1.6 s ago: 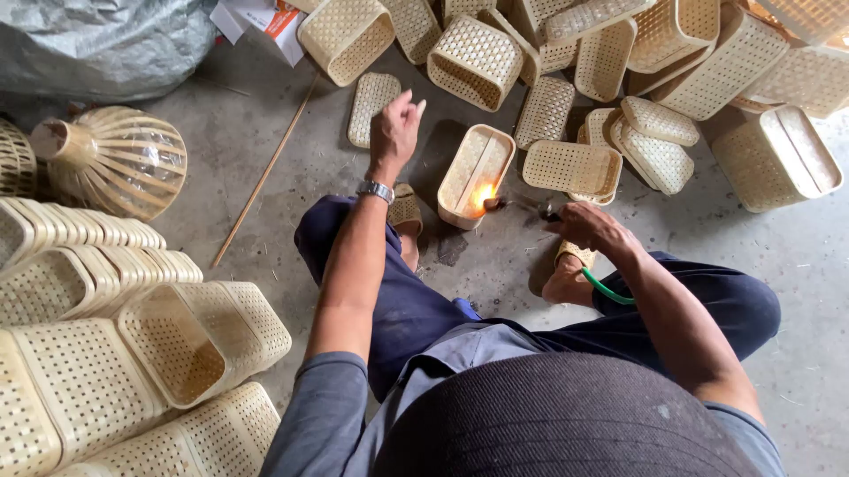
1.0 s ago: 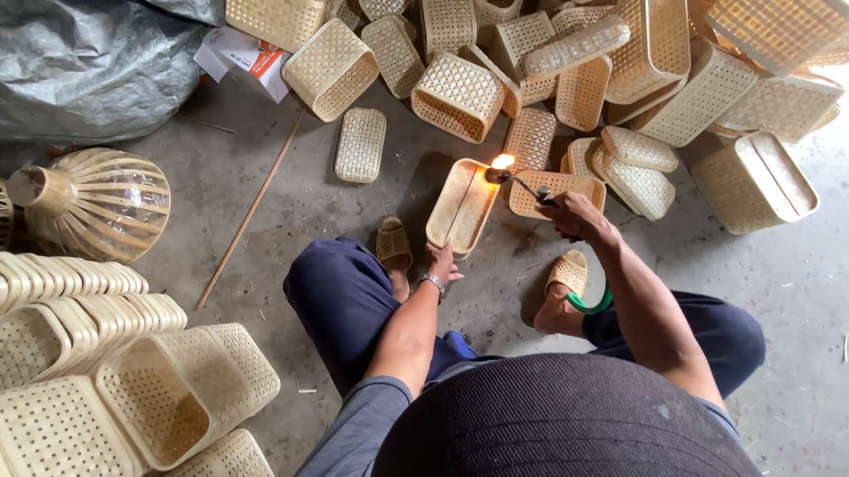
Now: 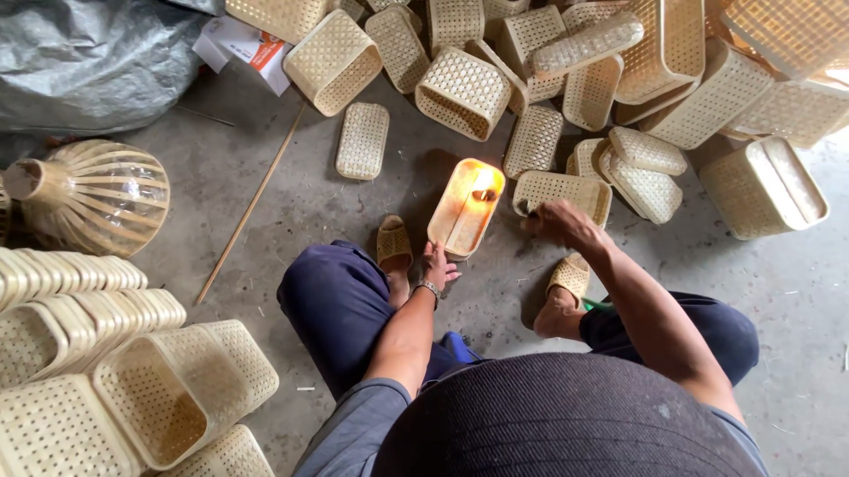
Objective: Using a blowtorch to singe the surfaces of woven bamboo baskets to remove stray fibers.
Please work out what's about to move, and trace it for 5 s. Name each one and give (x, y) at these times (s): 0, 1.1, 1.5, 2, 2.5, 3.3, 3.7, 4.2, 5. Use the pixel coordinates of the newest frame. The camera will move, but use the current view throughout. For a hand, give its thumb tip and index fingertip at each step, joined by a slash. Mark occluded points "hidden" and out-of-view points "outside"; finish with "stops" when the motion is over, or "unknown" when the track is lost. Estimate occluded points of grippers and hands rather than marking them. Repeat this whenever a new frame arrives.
blowtorch with green hose: (520, 207) (543, 204) (574, 183) (578, 161) (584, 163) (605, 166) (609, 161) (589, 168) (506, 200)
rectangular woven bamboo basket: (466, 208) (455, 220) (444, 156) (450, 149) (447, 152) (422, 133) (415, 139) (412, 134) (421, 176)
left hand: (438, 238)/(436, 240) (418, 233)/(420, 237) (403, 186)/(395, 169) (394, 164)/(394, 139) (379, 159)/(376, 133) (350, 147)/(349, 130) (347, 157)/(354, 151) (352, 168)/(359, 167) (401, 214)/(427, 223)
right hand: (526, 223)/(537, 231) (557, 214)/(563, 227) (591, 200)/(608, 225) (600, 179)/(613, 207) (608, 181)/(622, 210) (629, 187)/(643, 213) (630, 182)/(642, 212) (606, 188)/(617, 218) (516, 223)/(524, 231)

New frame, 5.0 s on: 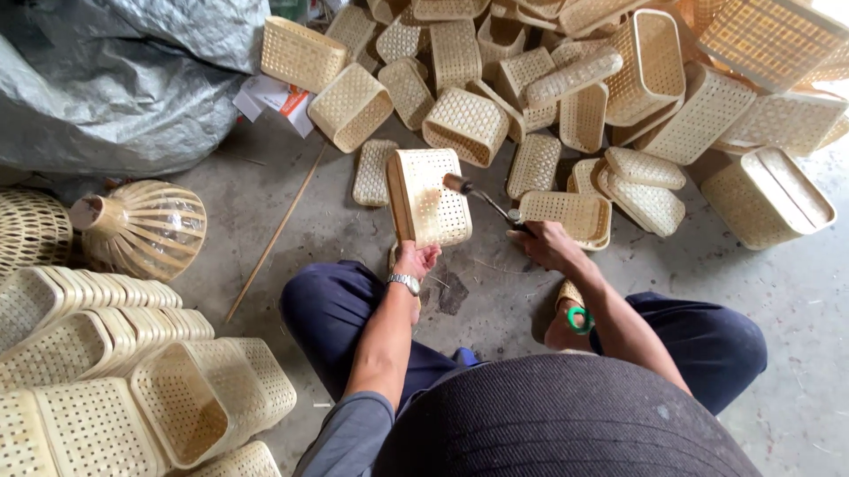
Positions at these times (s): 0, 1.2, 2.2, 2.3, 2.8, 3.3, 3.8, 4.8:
blowtorch with green hose: (503, 212) (519, 262) (515, 189) (522, 189) (528, 197) (535, 204) (557, 188) (568, 194)
rectangular woven bamboo basket: (428, 197) (468, 260) (436, 139) (435, 135) (403, 116) (388, 117) (394, 123) (388, 116)
left hand: (411, 234)/(436, 242) (453, 260)/(451, 258) (427, 181)/(425, 179) (423, 178)/(422, 176) (399, 159)/(399, 161) (374, 155)/(372, 154) (368, 163)/(368, 156) (333, 134)/(338, 119)
right hand: (513, 233)/(522, 241) (526, 283)/(543, 287) (523, 225)/(537, 227) (530, 224)/(538, 228) (538, 235)/(548, 237) (547, 237)/(553, 248) (571, 218)/(580, 239) (592, 218)/(608, 240)

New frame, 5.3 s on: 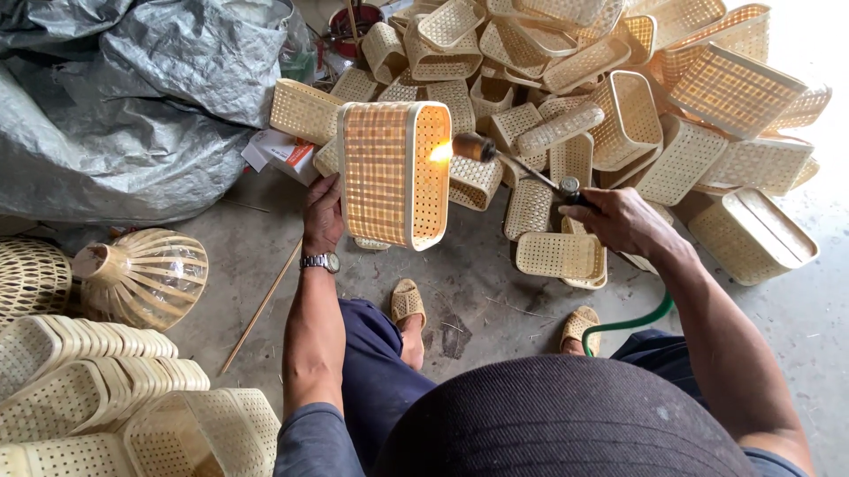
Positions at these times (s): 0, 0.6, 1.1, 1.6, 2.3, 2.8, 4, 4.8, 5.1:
blowtorch with green hose: (550, 184) (513, 170) (510, 158) (491, 182) (484, 194) (471, 185) (492, 214) (482, 140) (474, 185)
rectangular woven bamboo basket: (393, 174) (400, 167) (400, 168) (399, 158) (401, 162) (377, 153) (382, 150) stops
left hand: (337, 182)/(340, 170) (344, 182)/(350, 168) (340, 173)/(344, 160) (334, 170)/(336, 156) (328, 169)/(333, 155) (316, 170)/(317, 154) (330, 176)/(331, 159) (328, 174)/(330, 159) (324, 174)/(324, 160)
right hand: (567, 211)/(580, 217) (532, 203)/(544, 211) (529, 189)/(551, 192) (513, 208)/(530, 202) (508, 215)/(511, 210) (497, 213)/(497, 209) (522, 231)/(547, 243) (506, 177)/(521, 165) (499, 206)/(521, 213)

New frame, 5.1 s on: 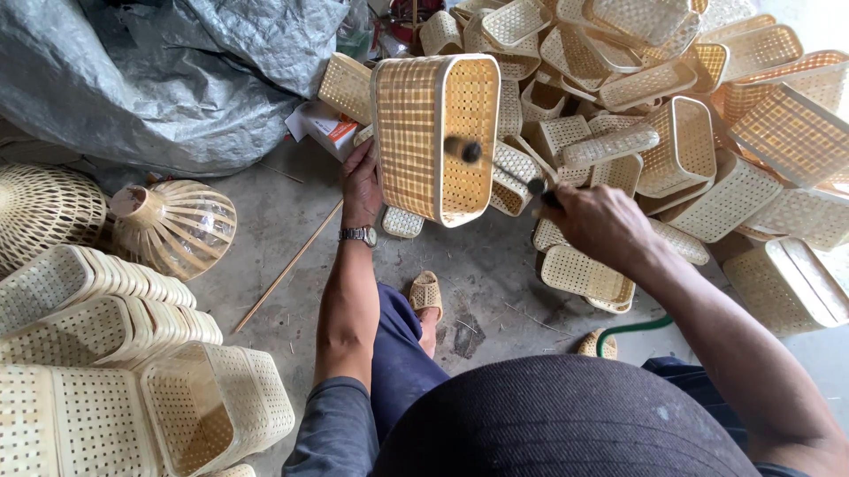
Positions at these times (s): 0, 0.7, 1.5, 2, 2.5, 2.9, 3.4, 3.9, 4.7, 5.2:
blowtorch with green hose: (524, 183) (561, 223) (623, 179) (633, 166) (608, 221) (569, 186) (580, 177) (572, 149) (543, 158) (553, 160)
rectangular woven bamboo basket: (435, 139) (415, 126) (438, 162) (453, 207) (429, 132) (432, 154) (324, 148) (234, 289) (160, 371) (148, 389)
left hand: (372, 149)/(374, 136) (365, 147)/(368, 139) (385, 155)/(391, 146) (397, 178)/(403, 173) (369, 157)/(374, 145) (390, 155)/(391, 154) (289, 179)/(297, 176) (212, 342)/(211, 341) (207, 400)/(163, 379) (196, 419)/(193, 414)
right hand: (547, 207)/(565, 219) (583, 252)/(588, 255) (650, 205)/(658, 231) (660, 179)/(668, 208) (635, 244)/(638, 267) (589, 212)/(595, 232) (614, 221)/(608, 221) (597, 186)/(613, 215) (574, 195)/(588, 217) (579, 198)/(594, 221)

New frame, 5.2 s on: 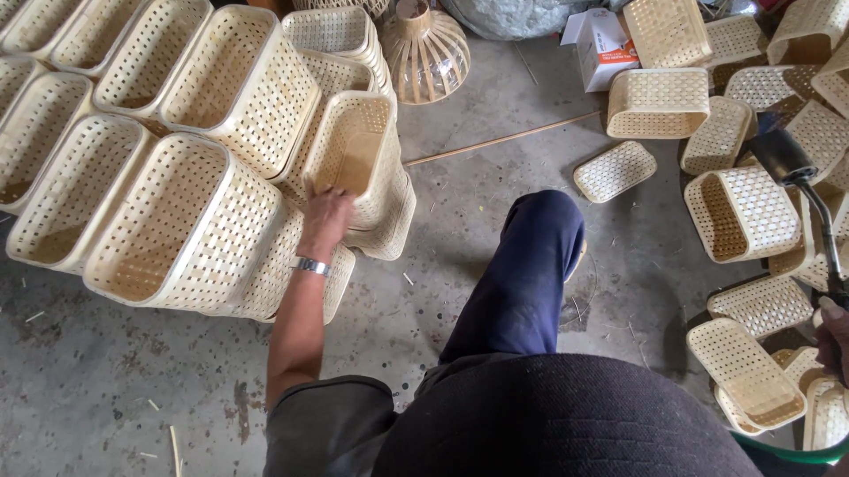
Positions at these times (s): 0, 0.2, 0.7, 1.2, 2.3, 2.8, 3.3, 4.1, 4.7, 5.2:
blowtorch with green hose: (830, 252) (839, 255) outside outside outside outside outside outside stops
rectangular woven bamboo basket: (742, 212) (742, 212) (742, 212) (742, 212) (699, 211) (678, 223) (611, 282) (688, 293) stops
left hand: (351, 207)/(352, 202) (347, 217)/(342, 211) (329, 220)/(326, 210) (521, 216)/(526, 170) (691, 241)/(661, 228) (686, 239)/(673, 234) (616, 323)/(619, 292) outside outside outside
right hand: (821, 309)/(810, 342) (829, 319)/(819, 354) (848, 321)/(840, 351) outside outside outside (825, 373)/(822, 375) (801, 374)/(807, 379) (797, 374)/(809, 378) (794, 376)/(801, 382)

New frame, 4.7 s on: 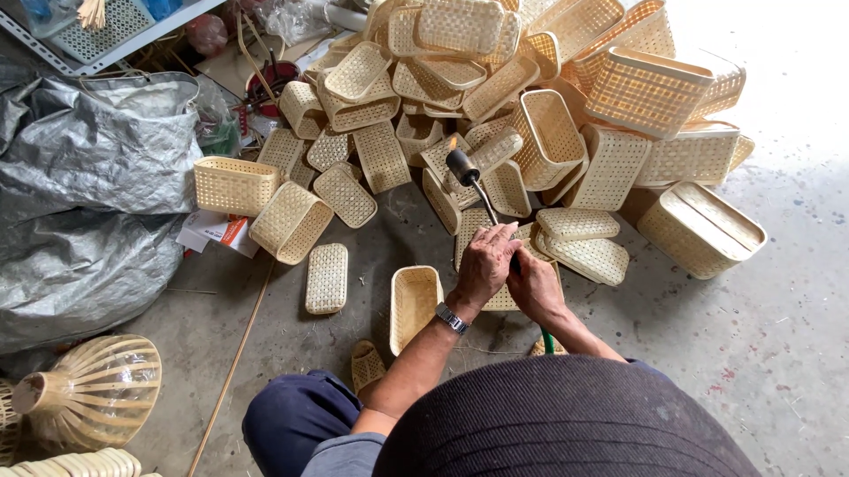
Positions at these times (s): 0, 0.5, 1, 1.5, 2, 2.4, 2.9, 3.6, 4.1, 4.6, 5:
blowtorch with green hose: (494, 217) (493, 216) (493, 217) (493, 218) (493, 218) (494, 218) (509, 226) (468, 275) (452, 253) (452, 251) (458, 247)
left hand: (517, 242)/(515, 222) (521, 243)/(510, 212) (516, 242)/(507, 219) (515, 241)/(510, 221) (516, 242)/(511, 221) (517, 251)/(505, 219) (466, 315)/(454, 300) (428, 339)/(395, 339) (322, 262)/(304, 242) (289, 264)/(274, 249) (286, 265)/(271, 252)
right hand: (507, 263)/(513, 256) (509, 264)/(515, 261) (507, 264)/(511, 258) (505, 264)/(511, 256) (505, 263)/(511, 256) (508, 264)/(512, 257) (513, 266)/(522, 264) (478, 296)/(490, 298) (460, 268)/(475, 272) (458, 262)/(476, 268) (466, 258)/(485, 267)

